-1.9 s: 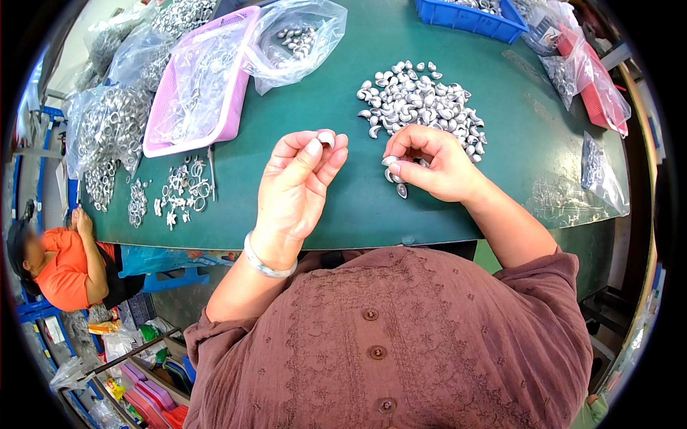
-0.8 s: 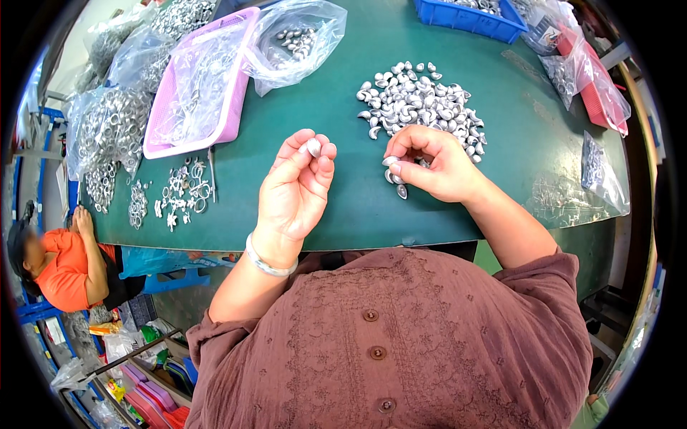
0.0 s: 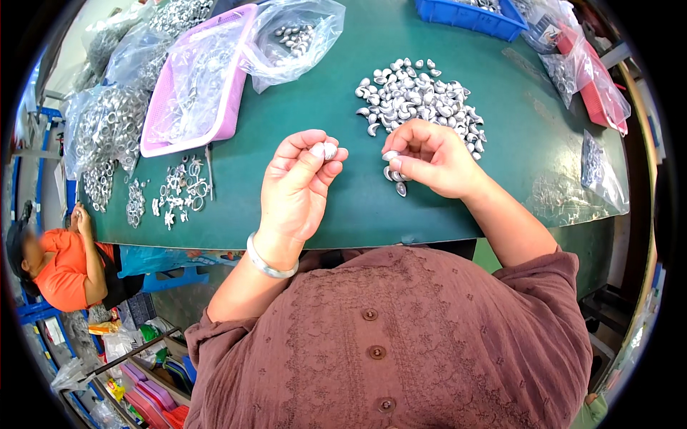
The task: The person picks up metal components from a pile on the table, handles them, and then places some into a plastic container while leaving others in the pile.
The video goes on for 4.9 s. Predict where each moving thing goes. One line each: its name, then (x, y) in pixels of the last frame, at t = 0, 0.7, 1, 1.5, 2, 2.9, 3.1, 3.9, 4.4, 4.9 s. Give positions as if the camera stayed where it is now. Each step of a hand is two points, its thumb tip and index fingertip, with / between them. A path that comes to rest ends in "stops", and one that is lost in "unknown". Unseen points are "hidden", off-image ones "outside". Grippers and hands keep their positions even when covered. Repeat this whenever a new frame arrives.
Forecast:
silver teardrop metal piece: (326, 150) (378, 167) (377, 165) (380, 160) (380, 160) (369, 153) (311, 76) hidden hidden hidden
silver teardrop metal piece: (390, 156) hidden hidden hidden hidden hidden (405, 151) (410, 140) (391, 156) (385, 154)
left hand: (320, 148)/(320, 136) (373, 159)/(368, 146) (367, 159)/(368, 145) (370, 163)/(368, 144) (372, 167)/(367, 144) (367, 156)/(358, 132) (311, 81)/(298, 59) (364, 97)/(364, 96) (384, 148)/(385, 152) (374, 144)/(379, 155)
right hand: (395, 161)/(396, 156) (386, 179)/(374, 161) (387, 172)/(376, 163) (389, 167)/(379, 158) (388, 168)/(380, 158) (392, 167)/(385, 152) (409, 167)/(387, 145) (411, 149)/(409, 138) (393, 166)/(394, 147) (398, 158)/(390, 146)

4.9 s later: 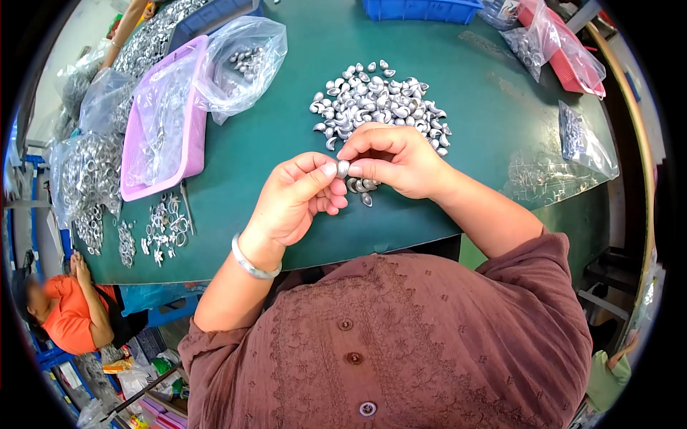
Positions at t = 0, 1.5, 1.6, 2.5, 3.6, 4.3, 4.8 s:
silver teardrop metal piece: (342, 168) (340, 168) (340, 168) (343, 162) (343, 166) (339, 166) (349, 148)
right hand: (356, 170)/(345, 160) (351, 172)/(347, 166) (351, 172)/(346, 166) (352, 169)/(347, 158) (354, 173)/(350, 165) (354, 169)/(346, 166) (361, 146)/(356, 145)

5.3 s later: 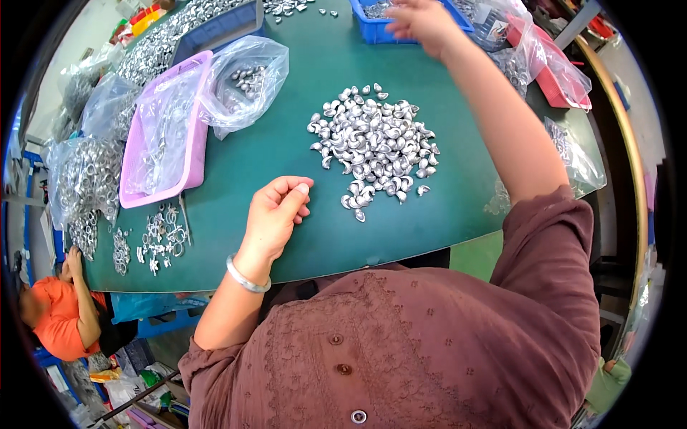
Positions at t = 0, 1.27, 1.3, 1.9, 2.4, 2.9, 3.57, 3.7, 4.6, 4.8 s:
silver teardrop metal piece: hidden (313, 184) (312, 185) (307, 184) (311, 187) (305, 185) (286, 189) (284, 192) (291, 215) hidden
silver teardrop metal piece: (316, 146) (316, 146) (316, 146) (316, 146) (316, 146) (316, 146) (308, 150) (300, 157) (298, 184) (298, 182)
left hand: (307, 186)/(315, 186) (310, 194)/(311, 180) (310, 194)/(311, 180) (292, 178)/(303, 187) (297, 179)/(310, 195) (292, 180)/(304, 194) (276, 186)/(287, 195) (273, 189)/(285, 195) (291, 187)/(302, 191) (291, 188)/(299, 187)
right hand: (387, 12)/(383, 9) (321, 189)/(317, 186) (321, 190)/(316, 186) (320, 188)/(314, 186) (322, 181)/(319, 188) (332, 155)/(327, 157) (312, 150)/(313, 142) (307, 162)/(304, 154) (309, 181)/(299, 175) (311, 184)/(300, 176)

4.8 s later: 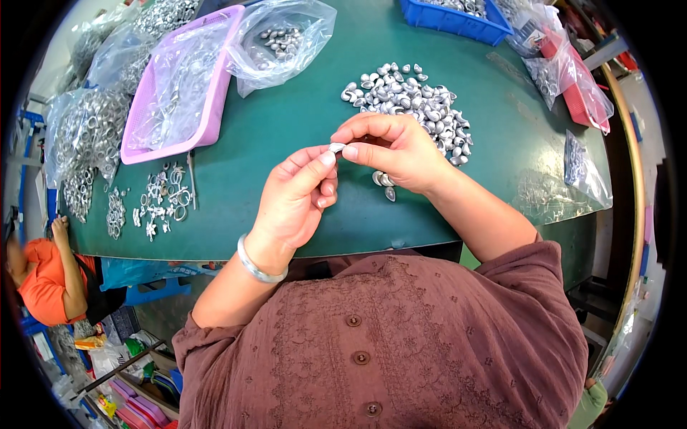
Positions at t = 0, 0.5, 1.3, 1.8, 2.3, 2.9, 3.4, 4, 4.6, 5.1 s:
silver teardrop metal piece: hidden hidden hidden (314, 182) (315, 185) hidden hidden (303, 172) (301, 175) (302, 179)
silver teardrop metal piece: (336, 147) (337, 153) (337, 156) (323, 155) (319, 158) hidden hidden hidden hidden hidden
silver teardrop metal piece: hidden hidden hidden hidden hidden (348, 138) (344, 161) (339, 156) (335, 158) (336, 162)
left hand: (326, 153)/(334, 154) (329, 161)/(335, 150) (325, 156)/(338, 147) (311, 153)/(332, 151) (308, 154)/(328, 154) (320, 161)/(327, 146) (336, 162)/(342, 146) (332, 162)/(335, 147) (334, 165)/(332, 149) (338, 171)/(332, 153)
right hand: (347, 151)/(337, 142) (348, 157)/(339, 147) (346, 162)/(339, 138) (378, 117)/(370, 108) (380, 134)/(372, 128) (355, 144)/(351, 141) (353, 150)/(344, 161) (350, 160)/(341, 158) (346, 166)/(337, 145) (350, 164)/(334, 130)

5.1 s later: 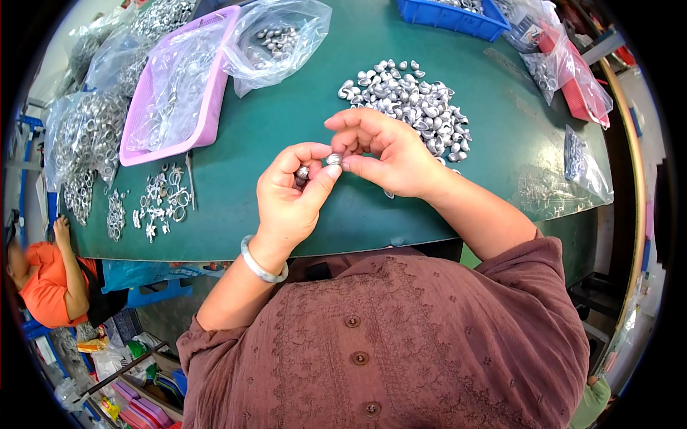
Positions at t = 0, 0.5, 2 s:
silver teardrop metal piece: (334, 160) (333, 155) (321, 164)
left hand: (336, 169)/(330, 152) (332, 168)/(327, 144) (308, 153)/(325, 149)
right hand: (348, 161)/(332, 128) (349, 157)/(332, 125) (389, 129)/(390, 125)

